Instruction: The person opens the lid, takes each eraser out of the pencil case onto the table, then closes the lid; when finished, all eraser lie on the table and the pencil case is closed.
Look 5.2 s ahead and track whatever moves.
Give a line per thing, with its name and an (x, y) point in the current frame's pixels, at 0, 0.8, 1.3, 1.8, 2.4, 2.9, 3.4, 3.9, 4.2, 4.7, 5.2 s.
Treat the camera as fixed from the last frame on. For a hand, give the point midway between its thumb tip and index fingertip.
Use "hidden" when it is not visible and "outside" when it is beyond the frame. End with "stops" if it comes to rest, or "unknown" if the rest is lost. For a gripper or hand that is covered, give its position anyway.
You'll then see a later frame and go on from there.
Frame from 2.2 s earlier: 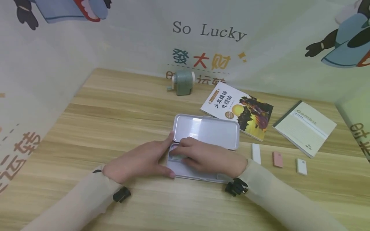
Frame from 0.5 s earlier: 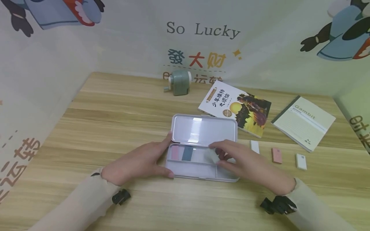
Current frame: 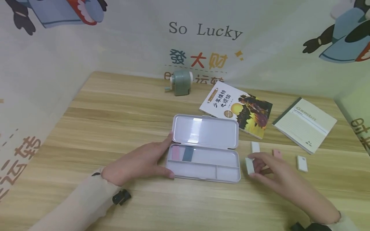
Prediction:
pale green eraser: (250, 166) (258, 177) (258, 177) (258, 177) hidden hidden hidden hidden hidden hidden hidden
right hand: (239, 163) (247, 173) (248, 173) (248, 173) (238, 166) (202, 156) (188, 154) (186, 151) stops

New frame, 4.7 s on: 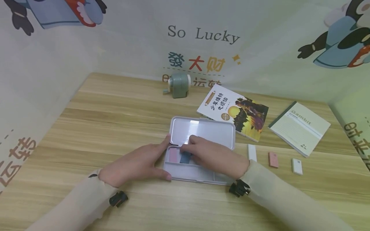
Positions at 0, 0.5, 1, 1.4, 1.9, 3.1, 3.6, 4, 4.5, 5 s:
dark blue eraser: (185, 157) (186, 158) (185, 158) (185, 159) (187, 159) (189, 157) (191, 157) (203, 156) (233, 164) (269, 173)
right hand: (181, 152) (182, 152) (181, 152) (181, 154) (182, 156) (183, 154) (185, 153) (198, 153) (225, 160) (260, 170)

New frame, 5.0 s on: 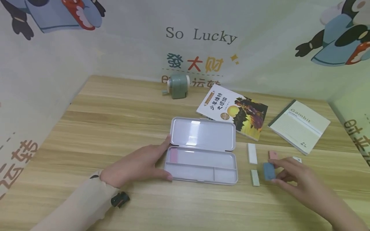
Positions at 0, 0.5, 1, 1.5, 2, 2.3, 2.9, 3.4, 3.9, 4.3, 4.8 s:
dark blue eraser: (269, 171) (277, 184) (276, 183) stops
right hand: (260, 168) (267, 180) (267, 179) (267, 179) (268, 179) (268, 172) (220, 158) (183, 153) (172, 154) stops

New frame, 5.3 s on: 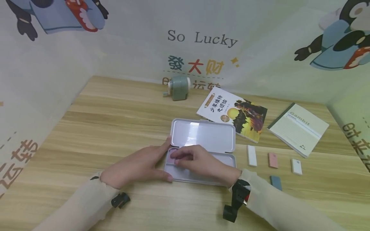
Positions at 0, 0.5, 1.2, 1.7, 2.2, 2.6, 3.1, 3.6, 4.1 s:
light pink eraser: (173, 157) (173, 157) (172, 157) (172, 155) (172, 155) (174, 155) (197, 159) (239, 162) (278, 171)
right hand: (170, 157) (170, 155) (169, 156) (170, 154) (170, 153) (172, 153) (193, 156) (232, 159) (268, 167)

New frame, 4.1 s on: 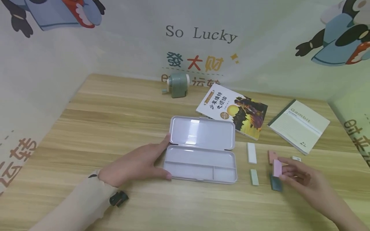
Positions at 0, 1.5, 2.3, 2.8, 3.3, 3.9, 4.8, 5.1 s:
light pink eraser: (277, 169) (302, 185) (302, 185) (303, 185) (303, 185) hidden hidden hidden
right hand: (268, 165) (291, 181) (292, 181) (294, 172) (259, 136) (228, 123) (224, 123) (224, 123)

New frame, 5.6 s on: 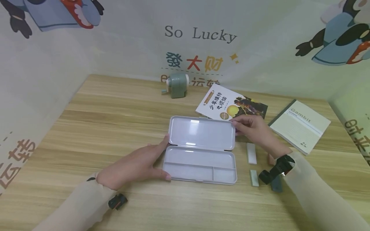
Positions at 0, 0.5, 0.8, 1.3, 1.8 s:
white hinged pencil case: (201, 150) (201, 150) (201, 150) (201, 160) (201, 163)
right hand: (223, 123) (225, 122) (225, 122) (224, 145) (216, 166)

